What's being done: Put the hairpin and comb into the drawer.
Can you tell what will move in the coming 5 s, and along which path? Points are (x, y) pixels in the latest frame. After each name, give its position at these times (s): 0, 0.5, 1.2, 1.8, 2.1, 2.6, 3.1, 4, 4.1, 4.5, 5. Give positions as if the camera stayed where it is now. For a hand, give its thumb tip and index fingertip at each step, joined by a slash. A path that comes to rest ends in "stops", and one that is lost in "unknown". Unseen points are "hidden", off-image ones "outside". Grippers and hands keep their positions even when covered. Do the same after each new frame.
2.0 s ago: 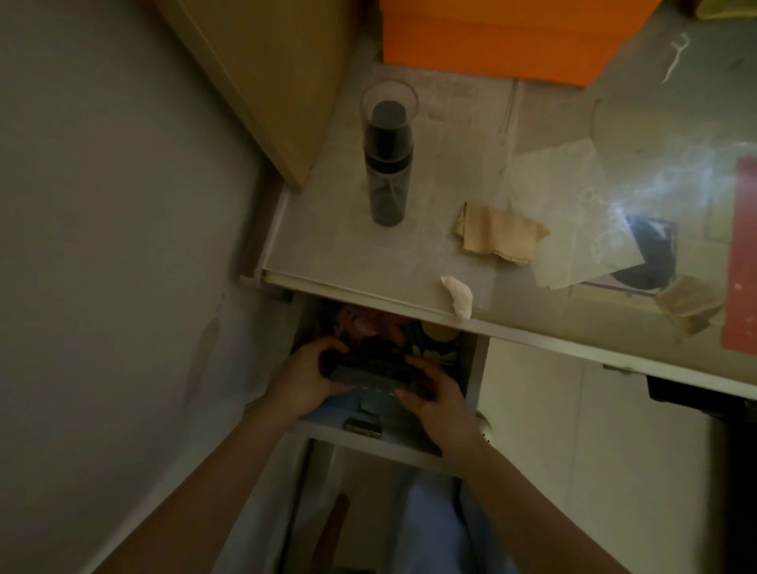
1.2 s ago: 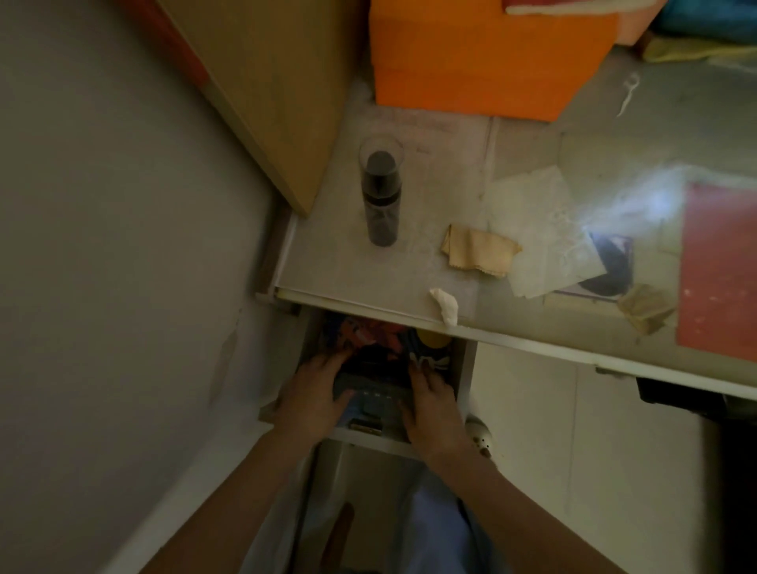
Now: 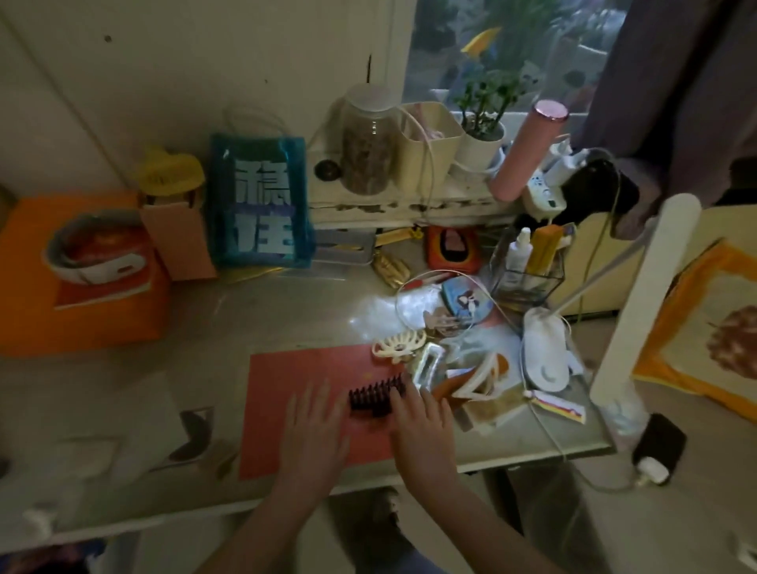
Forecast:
black toothed hair claw clip: (376, 396) (376, 396) (372, 398) (352, 397) (336, 390) (265, 426) (86, 543) outside outside outside outside
cream ribbed hair claw clip: (399, 346) (399, 346) (399, 346) (388, 346) (382, 337) (325, 384) (158, 497) outside outside outside outside
left hand: (342, 471)/(343, 411) (393, 419)/(376, 377) (379, 401)/(370, 374) (357, 405)/(347, 376) (345, 396)/(331, 370) (281, 430)/(256, 420) outside/(39, 567) outside outside outside outside
right hand: (401, 444)/(398, 407) (438, 424)/(435, 382) (413, 377)/(410, 344) (403, 365)/(393, 340) (383, 345)/(380, 319) (325, 398)/(318, 366) (151, 524)/(154, 470) outside outside outside outside

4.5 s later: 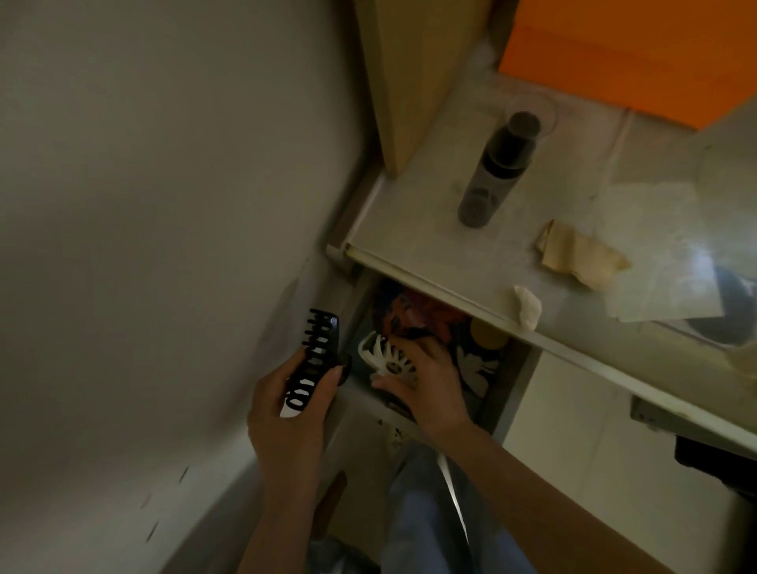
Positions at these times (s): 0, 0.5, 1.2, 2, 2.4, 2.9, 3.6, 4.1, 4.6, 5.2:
black toothed hair claw clip: (312, 363) (306, 362) (318, 375) (412, 410) (435, 409) (476, 406) (464, 389) (453, 385) (438, 389) (442, 384)
cream ribbed hair claw clip: (387, 357) (369, 352) (368, 354) (382, 362) stops
left hand: (333, 369)/(306, 347) (327, 370)/(299, 348) (338, 381)/(310, 358) (437, 436)/(414, 388) (458, 445)/(423, 380) (376, 391)/(362, 356) (377, 394)/(363, 356) (378, 394)/(364, 355) (378, 394)/(364, 359) (379, 389)/(366, 362)
right hand: (369, 379)/(389, 341) (353, 367)/(375, 332) (367, 364)/(375, 331) (442, 385)/(422, 373) (457, 389)/(452, 375) (495, 386)/(490, 373) (462, 372)/(471, 344) (454, 361)/(451, 339) (439, 365)/(437, 339) (439, 397)/(453, 351)

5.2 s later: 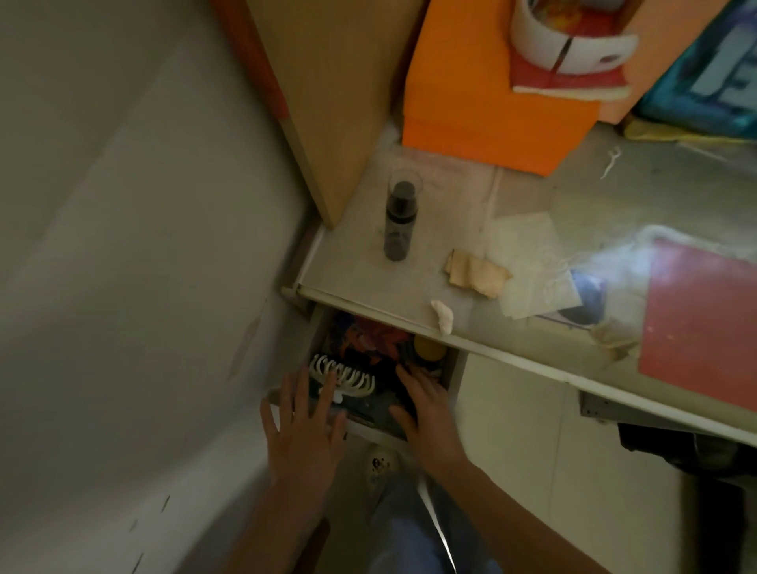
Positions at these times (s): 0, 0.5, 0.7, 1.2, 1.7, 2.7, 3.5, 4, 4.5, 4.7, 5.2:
shiny white rectangular hair clip: hidden outside outside outside outside outside outside outside outside (624, 392) (382, 431)
beige triangular hair clip: hidden outside outside outside outside outside outside outside outside outside (486, 407)
left hand: (338, 399)/(327, 382) (482, 387)/(458, 361) (603, 388)/(584, 333) outside outside outside outside outside outside (640, 391)/(606, 362) (373, 433)/(349, 420)
right hand: (392, 402)/(399, 361) (519, 450)/(542, 387) (655, 438)/(700, 375) outside outside outside outside outside outside (739, 405)/outside (473, 417)/(477, 377)

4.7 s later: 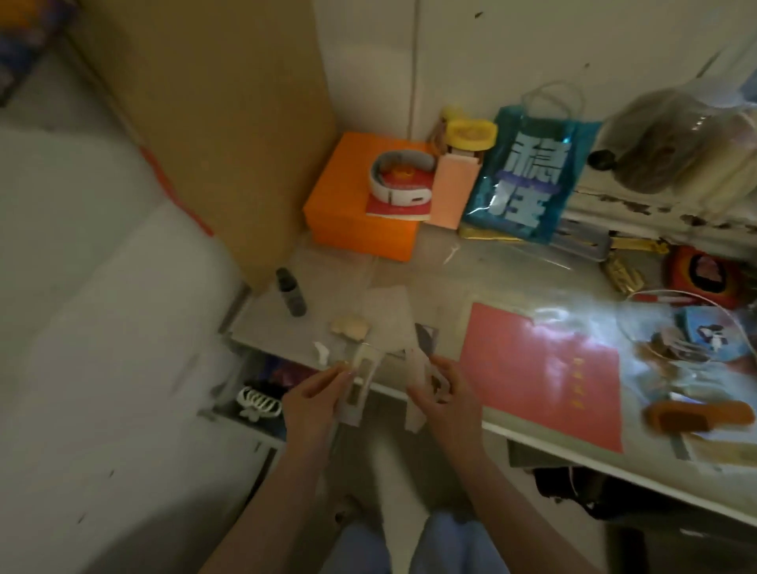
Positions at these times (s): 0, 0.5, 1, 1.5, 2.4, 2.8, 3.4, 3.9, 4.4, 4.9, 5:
shiny white rectangular hair clip: (360, 383) (228, 413) (214, 428) (220, 432) (228, 430) (239, 413) (260, 399) (272, 410) (276, 413) stops
beige triangular hair clip: (421, 388) (300, 401) (279, 408) (278, 421) (272, 424) hidden hidden hidden hidden hidden hidden
left hand: (348, 376)/(342, 365) (223, 409)/(214, 404) (205, 426)/(201, 429) (213, 430)/(208, 433) (222, 431)/(216, 433) (234, 416)/(232, 416) (247, 413)/(240, 403) (260, 434)/(224, 422) (266, 436)/(224, 422) stops
right hand: (409, 387)/(422, 359) (294, 407)/(300, 383) (276, 420)/(278, 400) (279, 434)/(277, 413) (277, 426)/(278, 410) (259, 411)/(250, 390) (273, 412)/(268, 384) (287, 415)/(278, 397) (280, 427)/(277, 405) (282, 430)/(286, 405) (283, 429)/(287, 402)

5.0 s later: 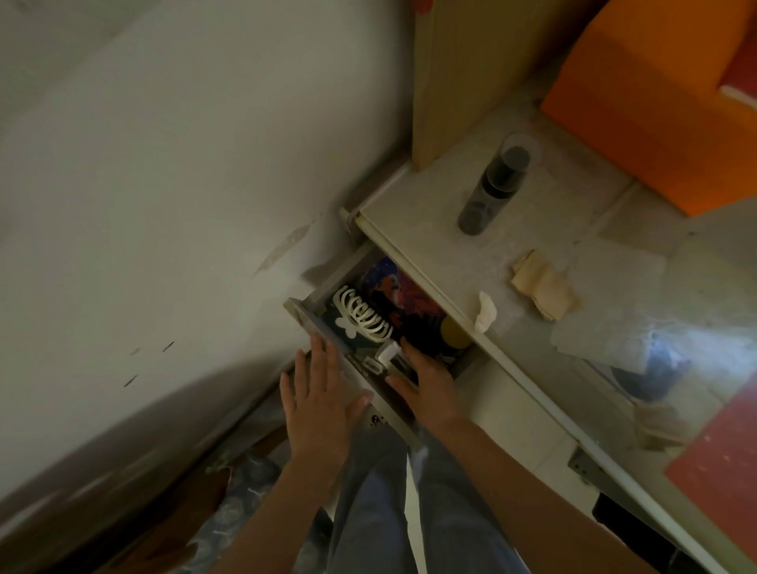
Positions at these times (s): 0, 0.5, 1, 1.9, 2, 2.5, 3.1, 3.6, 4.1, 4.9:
pinkish brown cherry-shaped hair clip: hidden hidden outside outside outside outside outside outside outside (506, 392)
pale blue star hair clip: hidden hidden hidden outside outside outside outside outside outside (688, 507)
left hand: (370, 388)/(326, 340) (375, 398)/(347, 342) (542, 436)/(517, 352) outside outside outside outside outside outside (508, 458)/(478, 404)
right hand: (387, 371)/(400, 335) (414, 369)/(427, 327) (569, 478)/(614, 409) outside outside outside outside outside outside outside

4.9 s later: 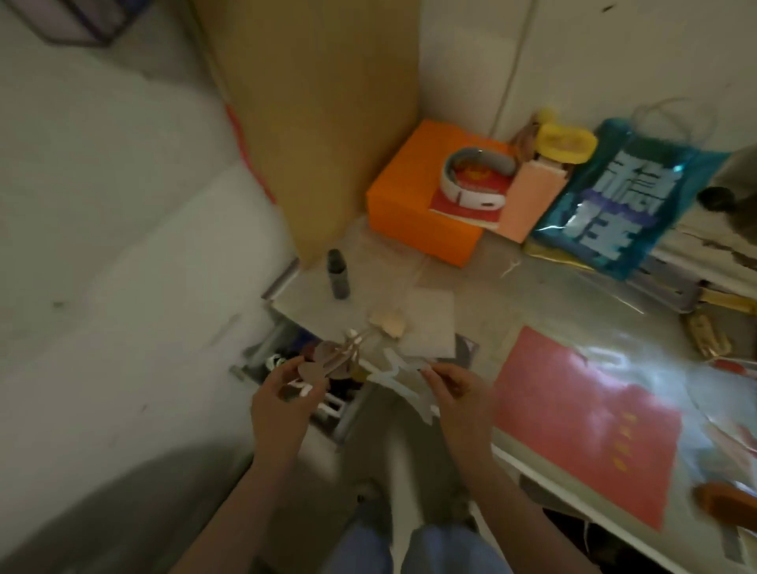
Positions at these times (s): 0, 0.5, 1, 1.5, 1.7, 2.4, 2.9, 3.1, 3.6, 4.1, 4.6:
pinkish brown cherry-shaped hair clip: (331, 360) (231, 404) (228, 399) (225, 399) (230, 399) (239, 395) (280, 374) (291, 365) (321, 359) (327, 364) (323, 354)
pale blue star hair clip: (405, 381) (308, 385) (277, 373) (263, 372) (266, 369) (259, 367) (255, 358) stops
left hand: (323, 380)/(307, 360) (228, 420)/(208, 406) (232, 416)/(210, 406) (229, 413)/(209, 408) (234, 415)/(215, 409) (243, 414)/(223, 402) (278, 392)/(261, 374) (286, 380)/(277, 359) (314, 358)/(315, 340) (306, 380)/(313, 356) (291, 406)/(275, 380)
right hand: (424, 367)/(419, 367) (323, 377)/(324, 375) (287, 364)/(289, 362) (272, 372)/(274, 368) (278, 378)/(279, 373) (285, 375)/(284, 364) (333, 386)/(331, 373) (341, 391)/(340, 377) (346, 395)/(347, 381) (342, 419)/(335, 395) (349, 457)/(340, 409)

